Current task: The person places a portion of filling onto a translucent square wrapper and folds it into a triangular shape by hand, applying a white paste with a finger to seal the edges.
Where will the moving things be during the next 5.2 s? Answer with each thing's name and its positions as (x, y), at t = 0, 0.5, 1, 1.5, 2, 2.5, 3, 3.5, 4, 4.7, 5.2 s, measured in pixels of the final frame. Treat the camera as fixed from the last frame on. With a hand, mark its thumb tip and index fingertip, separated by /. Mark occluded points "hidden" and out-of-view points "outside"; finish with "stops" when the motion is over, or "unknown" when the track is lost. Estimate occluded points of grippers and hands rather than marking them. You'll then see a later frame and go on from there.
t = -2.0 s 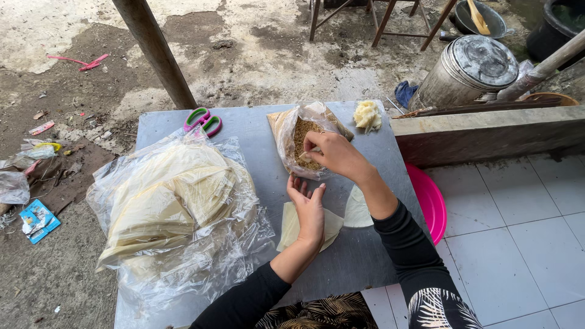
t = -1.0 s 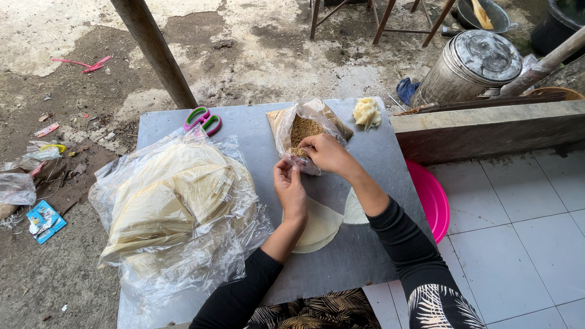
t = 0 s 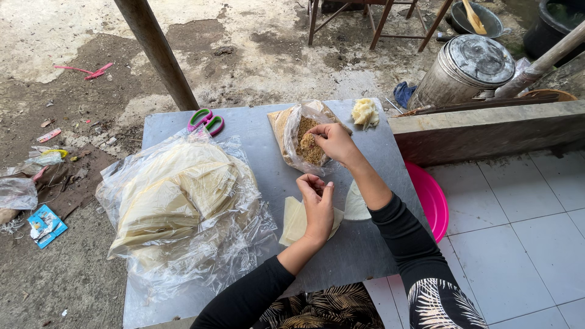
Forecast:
translucent pastry wrapper: (356, 205) (356, 205) (356, 205) (356, 205) (356, 205) (356, 205) (356, 205) (362, 201) (363, 198) (361, 193) (360, 193)
small cream-colored scoop piece: (308, 143) (323, 153) (366, 201) (362, 203) (378, 196) (307, 145) (310, 142) stops
left hand: (331, 183)/(317, 179) (338, 195)/(328, 183) (347, 208)/(339, 198) (350, 212)/(341, 204) (349, 212)/(340, 204) (349, 214)/(340, 205) (351, 214)/(343, 206) (355, 215)/(350, 196) (358, 222)/(358, 204) (361, 212)/(356, 200) (360, 198)/(351, 194)
right hand: (313, 136)/(308, 133) (329, 149)/(323, 148) (373, 197)/(367, 195) (370, 200)/(369, 197) (382, 190)/(377, 190) (309, 140)/(307, 135) (308, 139)/(313, 133) (377, 200)/(384, 194) (375, 206)/(380, 194) (369, 202)/(370, 198) (365, 194)/(369, 190)

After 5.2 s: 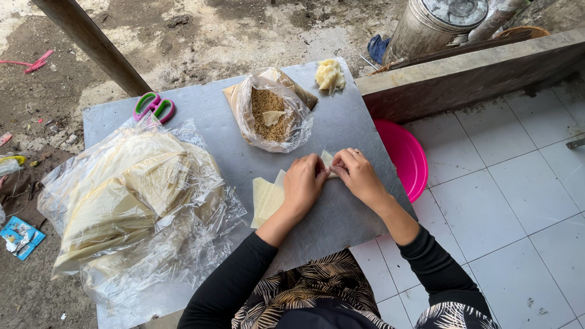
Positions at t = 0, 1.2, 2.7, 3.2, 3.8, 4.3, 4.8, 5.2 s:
translucent pastry wrapper: (280, 179) (280, 179) (327, 180) (339, 156) (332, 149) (331, 171) stops
left hand: (328, 171)/(318, 168) (323, 165)/(319, 166) (332, 170)/(328, 147) (323, 167)/(313, 153) (326, 156)/(303, 138) (319, 174)/(308, 156) stops
right hand: (333, 166)/(336, 161) (332, 162)/(332, 159) (345, 180)/(345, 149) (351, 148)/(347, 142) (337, 148)/(342, 142) (357, 119)/(355, 105) (346, 100)/(330, 86) (351, 99)/(337, 92)

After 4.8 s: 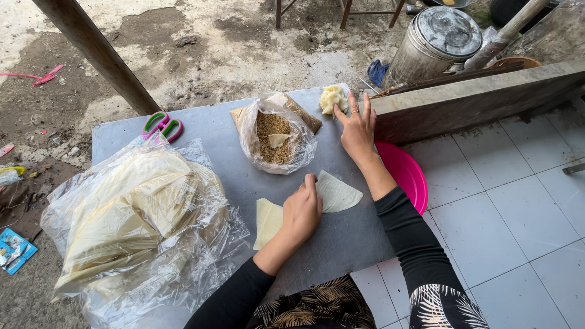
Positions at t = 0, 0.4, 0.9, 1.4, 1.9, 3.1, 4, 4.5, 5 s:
left hand: (319, 196)/(313, 180) (318, 196)/(313, 180) (319, 196)/(312, 181) (318, 196)/(312, 181) (319, 195)/(313, 180) (316, 196)/(303, 183) (315, 196)/(303, 184) (316, 198)/(304, 185) (319, 189)/(301, 177)
right hand: (349, 123)/(334, 110) (354, 122)/(340, 115) (346, 121)/(335, 112) (357, 127)/(345, 118) (345, 121)/(338, 117) (341, 178)/(330, 177) (352, 188)/(323, 176) (331, 163)/(325, 162) (276, 146)/(273, 135)

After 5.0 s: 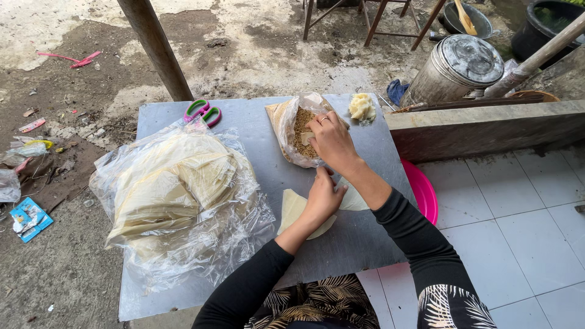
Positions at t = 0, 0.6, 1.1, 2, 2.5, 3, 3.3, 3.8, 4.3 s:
translucent pastry wrapper: (352, 196) (352, 196) (352, 196) (352, 196) (352, 196) (356, 191) (358, 191) (348, 185) (351, 186)
small cream-colored scoop piece: (306, 138) (306, 134) (301, 139) (360, 187) (357, 193) (315, 145) stops
left hand: (345, 186)/(328, 173) (317, 165)/(283, 151) (320, 167)/(293, 143) (340, 190)/(333, 180) (345, 195)/(336, 189) (357, 206)/(347, 193) (348, 210)/(347, 195) (345, 207)/(346, 198) (347, 195)/(349, 193)
right hand: (310, 140)/(309, 130) (303, 133)/(302, 129) (303, 136)/(299, 133) (362, 182)/(358, 180) (370, 194)/(362, 182) (323, 133)/(320, 118) (368, 174)/(377, 164) (359, 193)/(364, 181) (360, 207)/(358, 193)

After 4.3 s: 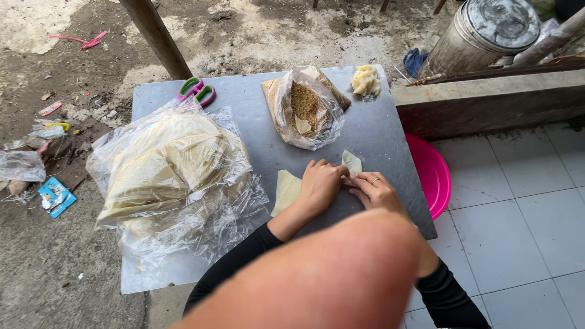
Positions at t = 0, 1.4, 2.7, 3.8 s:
translucent pastry wrapper: (350, 168) (346, 164) (345, 152) hidden
translucent pastry wrapper: hidden hidden (308, 208) (340, 168)
left hand: (342, 178)/(344, 176) (342, 172)/(333, 169) (310, 189)/(302, 168) (334, 169)/(325, 153)
right hand: (354, 190)/(353, 176) (349, 174)/(352, 171) (346, 159)/(345, 138) (354, 166)/(351, 161)

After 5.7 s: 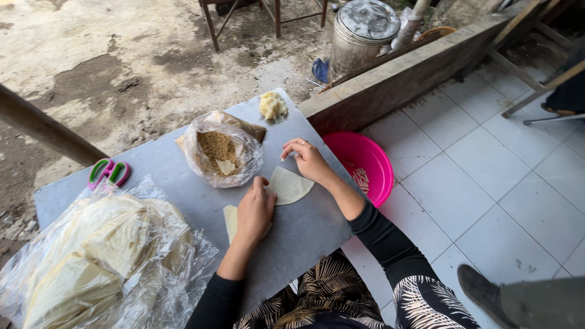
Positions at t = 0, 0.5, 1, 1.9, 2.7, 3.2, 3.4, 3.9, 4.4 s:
right hand: (298, 155)/(284, 157) (296, 161)/(282, 165) (296, 161)/(283, 165) (293, 179)/(277, 174) (298, 181)/(282, 171) (307, 179)/(286, 171) (297, 184)/(293, 179) (276, 169)/(267, 169) (227, 168)/(228, 165)

